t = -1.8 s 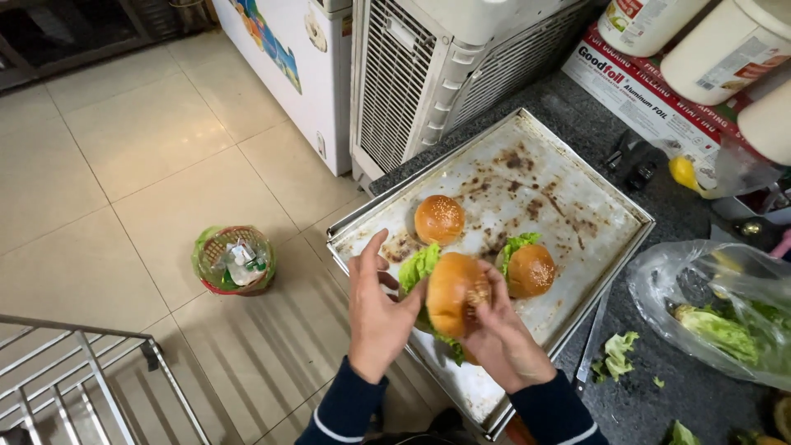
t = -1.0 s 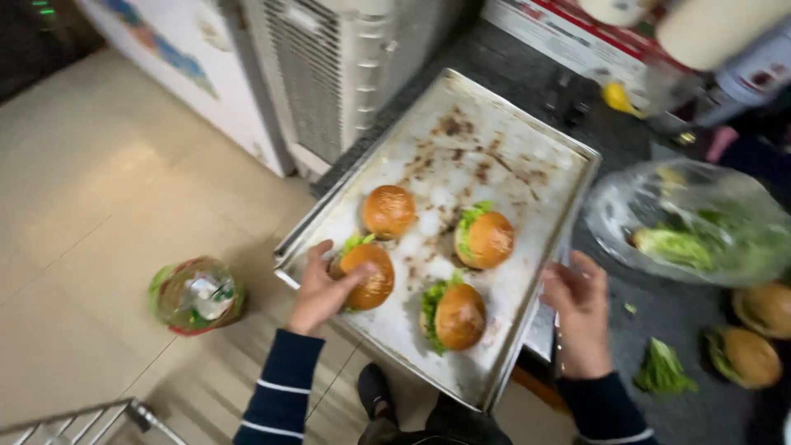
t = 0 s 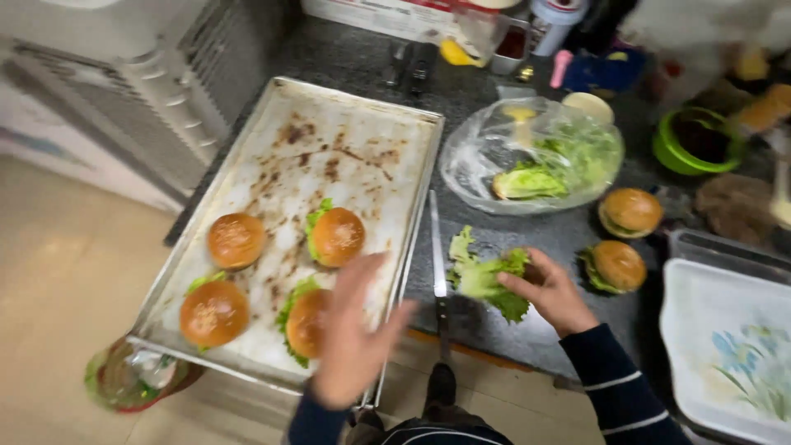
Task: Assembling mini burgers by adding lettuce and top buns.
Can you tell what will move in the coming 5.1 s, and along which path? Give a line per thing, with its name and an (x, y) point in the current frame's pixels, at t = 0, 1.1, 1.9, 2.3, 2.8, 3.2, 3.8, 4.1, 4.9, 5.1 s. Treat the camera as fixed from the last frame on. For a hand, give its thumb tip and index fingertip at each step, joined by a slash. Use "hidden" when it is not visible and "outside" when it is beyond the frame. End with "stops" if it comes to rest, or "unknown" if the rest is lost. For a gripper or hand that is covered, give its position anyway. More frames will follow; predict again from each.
sesame burger bun: (236, 240) (236, 240) (236, 240) (228, 235) (279, 260) (333, 272) (349, 291) (330, 303) (303, 303) (291, 304)
large green lettuce leaf: (494, 279) (320, 300) (153, 337) (86, 358) (162, 309) (230, 318) (278, 309) (261, 311) (232, 328) (219, 333)
left hand: (412, 306)/(390, 256) (337, 293)/(327, 285) (185, 323)/(183, 314) (116, 349)/(114, 342) (205, 283)/(203, 301) (258, 295)/(249, 319) (306, 295)/(294, 290) (305, 299)/(243, 263) (250, 335)/(229, 295) (263, 324)/(218, 292)
right hand: (501, 278)/(503, 264) (351, 292)/(363, 310) (222, 302)/(218, 300) (195, 270)/(233, 201) (243, 307)/(259, 236) (317, 312)/(314, 246) (331, 334)/(331, 257) (314, 339)/(319, 264) (292, 325)/(314, 241) (276, 322)/(299, 244)

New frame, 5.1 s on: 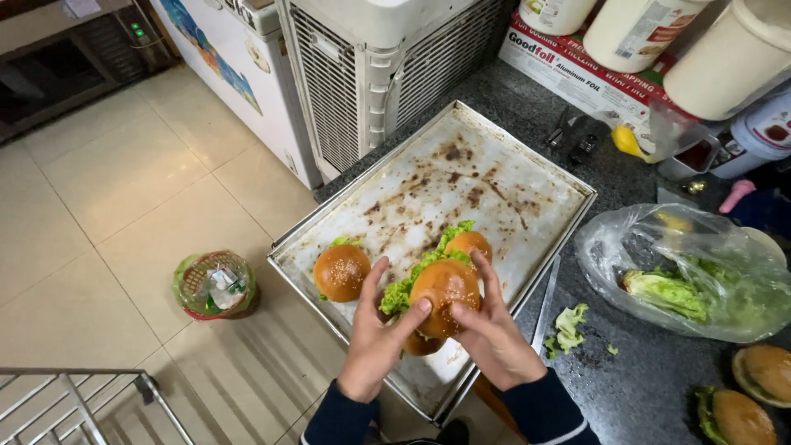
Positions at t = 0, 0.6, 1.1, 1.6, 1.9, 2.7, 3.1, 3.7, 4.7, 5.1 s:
sesame burger bun: (445, 297) (392, 217) (389, 225) (386, 225) (389, 225) (396, 228) stops
large green lettuce leaf: (400, 292) (359, 217) (363, 223) stops
small lettuce head: (665, 293) (665, 293) (665, 293) (665, 293) (665, 293) (665, 293) (673, 297) (729, 265) (742, 301) (679, 273)
left hand: (429, 302)/(386, 257) (286, 297)/(253, 272) (279, 311)/(256, 286) (276, 321)/(258, 297) (277, 330)/(253, 302) (682, 316)/(672, 296) (659, 310)/(662, 276) (769, 289)/(718, 250) (763, 333)/(746, 324) (727, 339)/(715, 346)
right hand: (452, 307)/(471, 249) (385, 201)/(422, 194) (381, 218)/(387, 195) (376, 224)/(380, 202) (380, 226)/(386, 196) (720, 348)/(710, 337) (709, 372)/(698, 363) (790, 298)/(743, 282) (770, 304)/(744, 291) (705, 265)/(695, 266)

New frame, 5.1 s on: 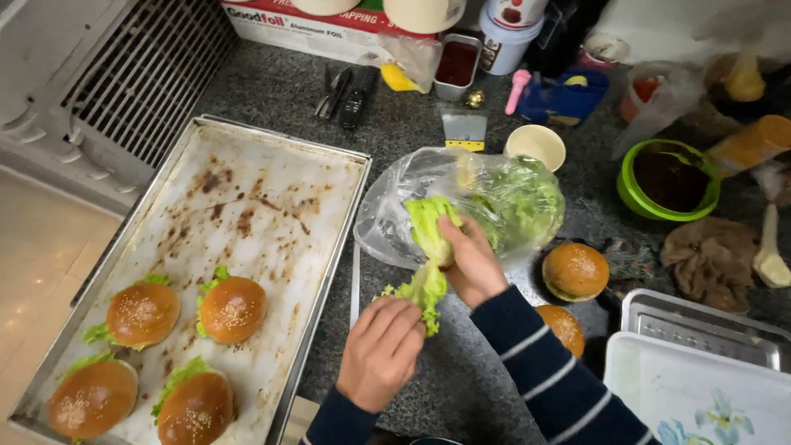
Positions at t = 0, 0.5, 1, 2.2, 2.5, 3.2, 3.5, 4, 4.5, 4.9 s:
pale green lettuce leaf: (420, 294) (360, 278) (416, 311) (432, 381) (431, 388) (431, 394) (431, 394) (435, 393) (443, 399) (450, 403)
long serrated knife: (355, 294) (355, 294) (355, 294) (355, 294) (355, 294) (410, 422) (406, 429) (415, 415) (360, 375) (345, 349)
left hand: (419, 326)/(420, 331) (346, 288)/(335, 285) (427, 353)/(426, 347) (434, 394)/(422, 395) (368, 391)/(344, 373) outside outside outside (346, 440)/(337, 439) (345, 388)/(330, 383)
right hand: (440, 215)/(444, 214) (441, 219)/(432, 210) (447, 284)/(407, 304) (436, 376)/(440, 378) (427, 404)/(425, 388) (429, 412)/(430, 403) (428, 412)/(427, 400) (428, 410)/(427, 397) (461, 383)/(468, 358) (455, 379)/(462, 377)

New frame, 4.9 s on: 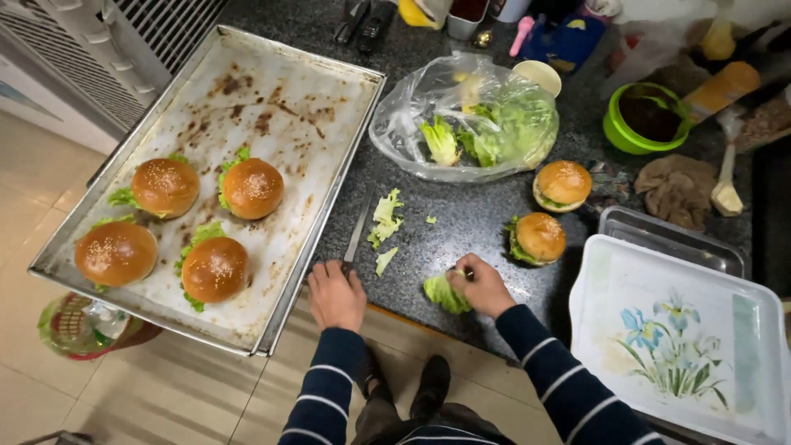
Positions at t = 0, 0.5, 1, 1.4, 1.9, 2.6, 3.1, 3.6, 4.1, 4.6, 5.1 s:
pale green lettuce leaf: (446, 292) (444, 254) (452, 279) (441, 273) (446, 270) (437, 266) (443, 266) hidden hidden hidden (438, 262)
sliced golden burger bun: (539, 239) (539, 239) (539, 239) (539, 239) (539, 239) (534, 233) (525, 241) (511, 256) (522, 267) (508, 280) (503, 279)
dark green lettuce piece: (514, 241) (514, 241) (514, 241) (514, 241) (514, 241) (513, 237) (503, 245) (484, 253) (488, 265) (476, 291) (476, 300)
left hand: (353, 272)/(339, 267) (438, 257)/(433, 258) (454, 264)/(447, 261) (436, 279)/(426, 285) (436, 272)/(428, 281) (432, 267)/(421, 271) (444, 259)/(421, 257) (479, 236)/(475, 225) (464, 247)/(465, 234) (470, 262)/(468, 263) (464, 323)/(459, 307)
right hand: (451, 274)/(458, 273) (456, 267)/(468, 267) (448, 282)/(442, 291) (460, 270)/(451, 290) (467, 268)/(454, 281) (520, 246)/(551, 205) (503, 255)/(541, 221) (496, 272)/(511, 220) (530, 277)/(519, 227) (513, 282)/(499, 248) (512, 274)/(492, 250)

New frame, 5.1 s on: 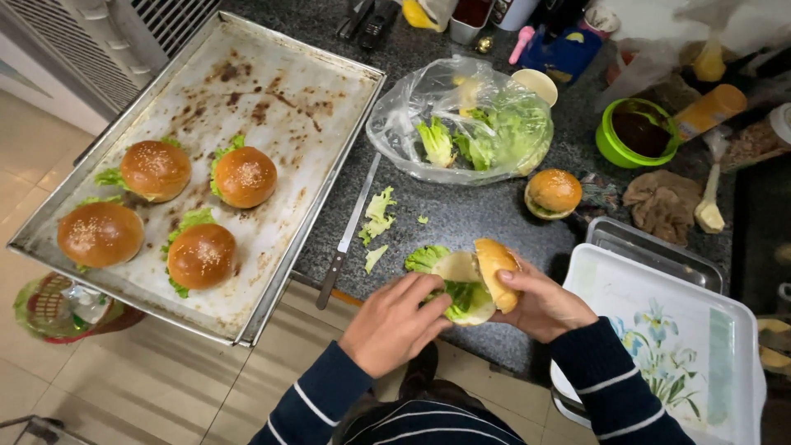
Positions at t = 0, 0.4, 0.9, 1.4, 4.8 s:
sliced golden burger bun: (488, 279) (478, 285) (477, 268) (447, 209) hidden
dark green lettuce piece: (461, 298) (450, 287) (356, 275) (89, 389) hidden
left hand: (448, 320)/(444, 304) (435, 285)/(432, 286) (326, 288)/(325, 280) (81, 403)/(82, 407) (678, 67)/(678, 53)
right hand: (498, 274)/(479, 250) (494, 281)/(468, 255) (500, 256)/(476, 239) (465, 176)/(448, 189) unknown

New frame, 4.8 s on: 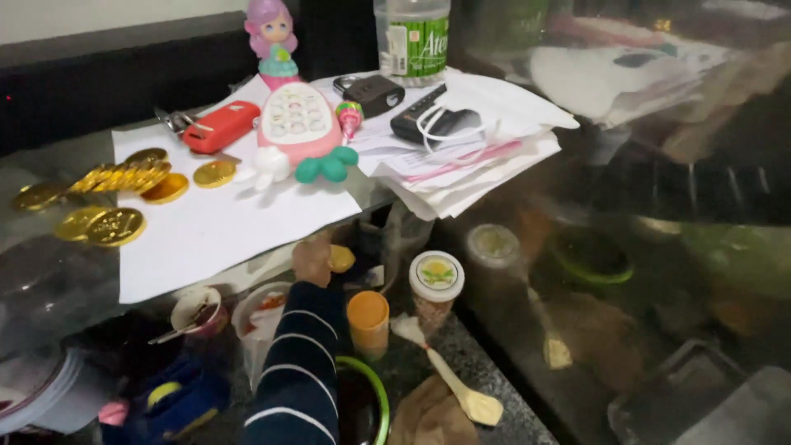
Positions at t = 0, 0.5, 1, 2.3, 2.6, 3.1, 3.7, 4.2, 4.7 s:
clear piping bag of yellow sauce: (334, 257) (260, 344) hidden hidden hidden hidden hidden outside outside
left hand: (331, 253)/(319, 241) (267, 311)/(277, 327) unknown

